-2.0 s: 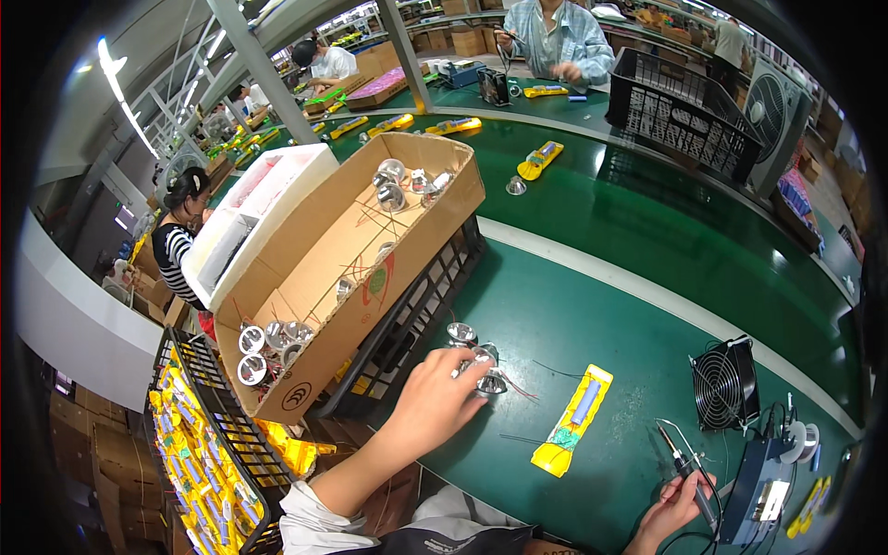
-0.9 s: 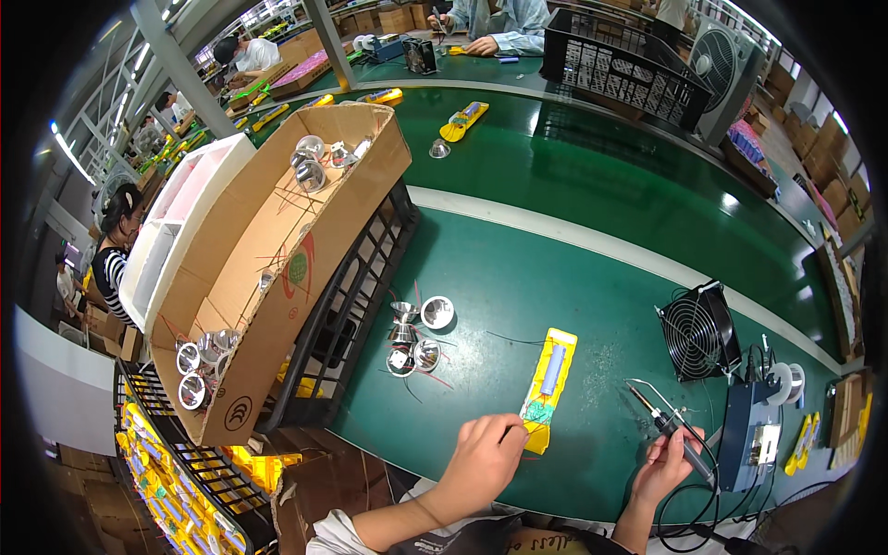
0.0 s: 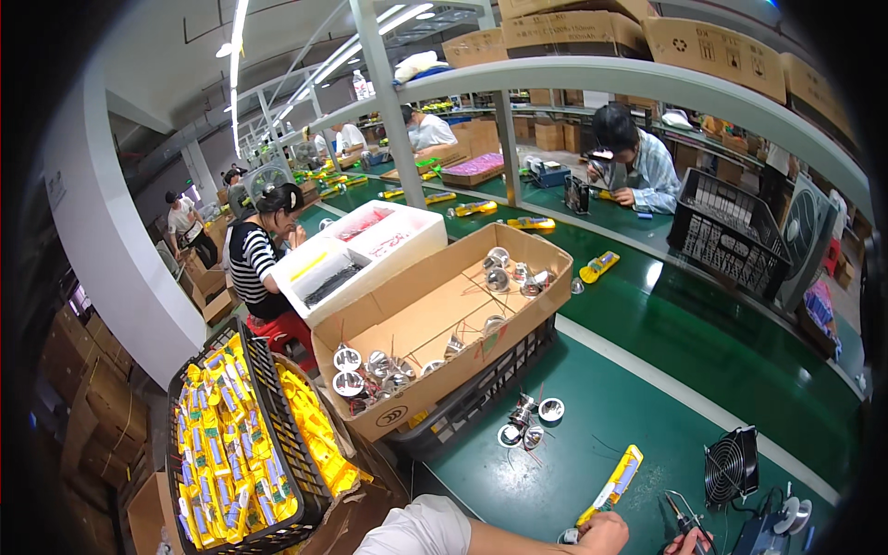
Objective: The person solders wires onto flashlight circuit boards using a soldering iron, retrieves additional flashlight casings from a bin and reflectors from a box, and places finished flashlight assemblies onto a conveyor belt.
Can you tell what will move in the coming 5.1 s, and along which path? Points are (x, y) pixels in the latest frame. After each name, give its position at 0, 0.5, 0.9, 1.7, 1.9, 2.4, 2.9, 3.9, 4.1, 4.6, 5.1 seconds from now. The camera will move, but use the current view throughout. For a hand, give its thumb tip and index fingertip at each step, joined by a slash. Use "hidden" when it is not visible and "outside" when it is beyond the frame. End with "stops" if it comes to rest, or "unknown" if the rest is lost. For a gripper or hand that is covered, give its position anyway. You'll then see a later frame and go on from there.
soldering iron: (690, 529) (691, 530) (689, 533) (692, 541) (691, 546) outside (668, 548) (632, 550) stops
silver reflector with wires: (569, 536) hidden hidden hidden hidden hidden hidden (552, 539) stops
left hand: (607, 532)/(603, 524) (583, 523)/(582, 519) (581, 537)/(579, 534) (551, 508)/(561, 499) (559, 515)/(564, 508) (559, 526)/(563, 520) (548, 524)/(551, 518) (566, 530)/(565, 527) stops
right hand: (694, 527)/(692, 531) (696, 527)/(693, 531) (695, 529)/(690, 533) (697, 536)/(690, 543) (699, 543)/(701, 542) outside (680, 542)/(687, 549) (636, 542)/(645, 553) stops

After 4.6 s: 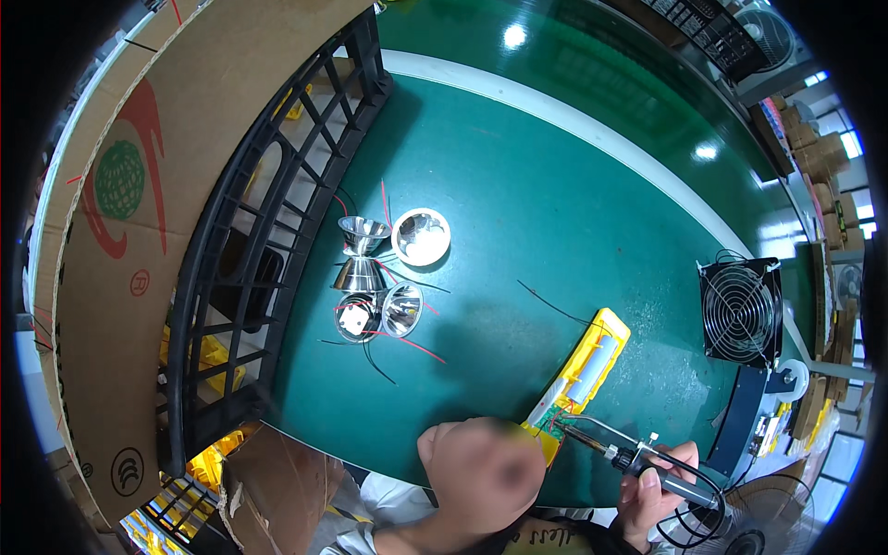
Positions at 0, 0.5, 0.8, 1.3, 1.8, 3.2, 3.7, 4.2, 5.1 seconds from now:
soldering iron: (640, 465) (639, 466) (640, 467) (670, 462) (678, 457) (649, 456) (649, 456) (650, 458) (686, 420)
yellow flashlight casing: (577, 384) (577, 384) (577, 384) (577, 384) (577, 384) (577, 384) (577, 384) (577, 384) (586, 214)
silver reflector with wires: (511, 469) (511, 468) (512, 467) (589, 9) stops
left hand: (527, 446)/(526, 448) (526, 444)/(525, 449) (526, 442)/(525, 449) (466, 474)/(444, 445) (512, 462)/(513, 455) (534, 453)/(533, 454) (535, 452)/(532, 453) (535, 454)/(532, 455) (553, 280)/(522, 234)
right hand: (650, 468)/(660, 460) (647, 471)/(661, 457) (650, 473)/(664, 458) (681, 463)/(686, 454) (691, 457)/(695, 449) (660, 458)/(674, 447) (660, 457)/(675, 445) (659, 464)/(674, 446) (690, 418)/(692, 420)

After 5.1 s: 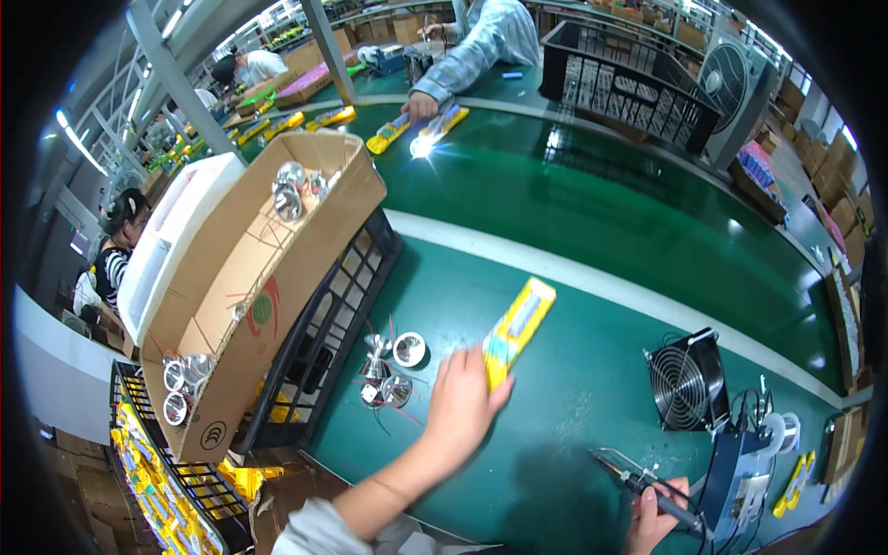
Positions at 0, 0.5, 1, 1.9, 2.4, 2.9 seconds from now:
yellow flashlight casing: (515, 330) (528, 161) (526, 146) stops
yellow flashlight casing: hidden hidden hidden outside outside (512, 426)
left hand: (507, 378)/(483, 347) (538, 185)/(512, 164) (264, 495)/(255, 478) outside outside (495, 449)/(506, 440)
right hand: (647, 487)/(657, 491) (647, 481)/(647, 482) (653, 452)/(655, 450) (646, 452)/(654, 445) (660, 446)/(669, 439) (696, 430)/(682, 431)

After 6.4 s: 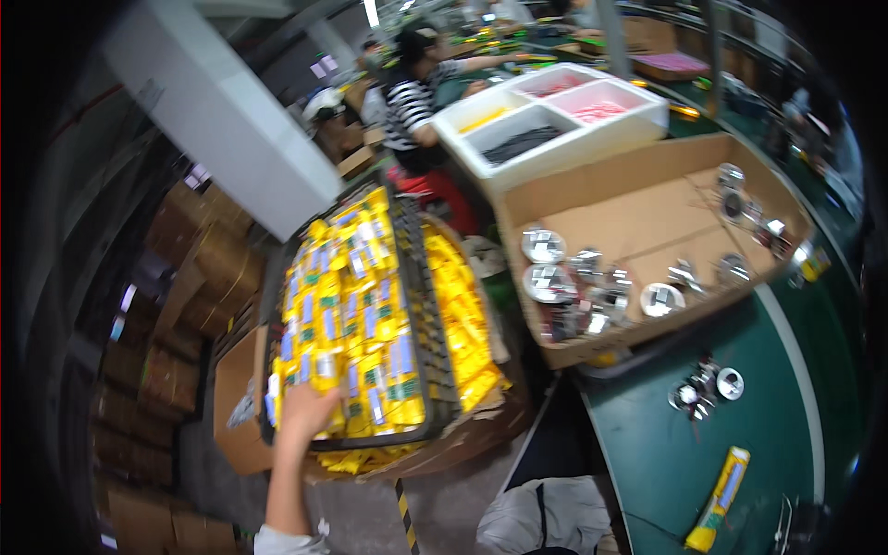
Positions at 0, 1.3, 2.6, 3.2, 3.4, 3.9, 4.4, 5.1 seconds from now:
yellow flashlight casing: (325, 372) (670, 446) (680, 445) (680, 444) (677, 443) (680, 441) (678, 448) (675, 451)
left hand: (334, 393)/(314, 402) (625, 468)/(626, 448) (660, 464)/(659, 451) (654, 464)/(650, 453) (649, 465)/(646, 455) (653, 461)/(653, 450) (645, 472)/(647, 460) (658, 457)/(658, 454)

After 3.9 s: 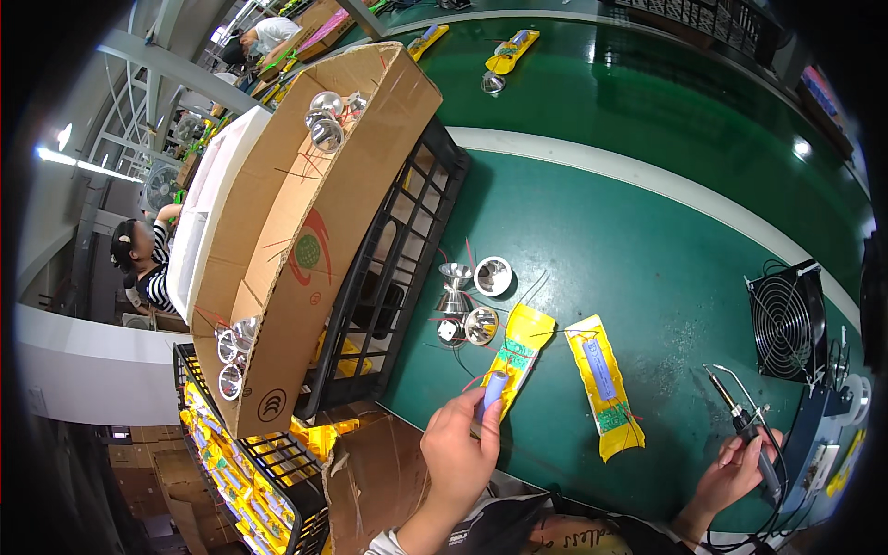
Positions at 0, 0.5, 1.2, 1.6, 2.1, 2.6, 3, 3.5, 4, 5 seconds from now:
yellow flashlight casing: (604, 386) (604, 386) (604, 386) (604, 386) (604, 386) (604, 386) (604, 386) (604, 386) (611, 372) (603, 363)
yellow flashlight casing: (511, 364) (517, 370) (519, 374) (513, 387) (518, 393) (519, 393) (515, 400) (499, 379) (486, 365) (486, 365)
left hand: (494, 405)/(484, 397) (499, 418)/(490, 407) (503, 393)/(498, 393) (505, 409)/(490, 397) (506, 415)/(493, 410) (509, 420)/(497, 409) (484, 430)/(471, 409) (498, 421)/(471, 391) (597, 424)/(580, 416) (512, 273)/(492, 257)

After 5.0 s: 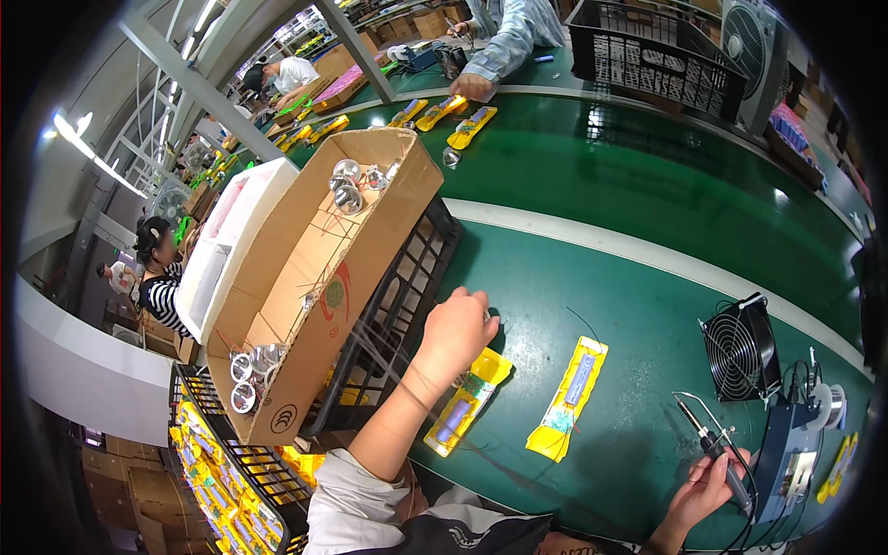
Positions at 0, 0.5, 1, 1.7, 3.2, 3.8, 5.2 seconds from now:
soldering iron: (715, 448) (718, 446) (719, 453) (646, 476) (634, 475) (637, 474) (696, 456)
silver reflector with wires: (487, 318) (507, 473) (511, 478) (529, 467) (533, 469) (534, 467) (510, 460)
left hand: (494, 324)/(479, 310) (500, 496)/(512, 491) (512, 454)/(511, 446) (549, 450)/(542, 452) (553, 451)/(544, 455) (551, 451)/(542, 453) (532, 459)/(537, 449)
right hand: (728, 453)/(727, 448) (729, 449)/(730, 443) (730, 460)/(729, 452) (653, 473)/(658, 476) (637, 472)/(651, 476) (642, 475)/(655, 477) (708, 460)/(705, 460)

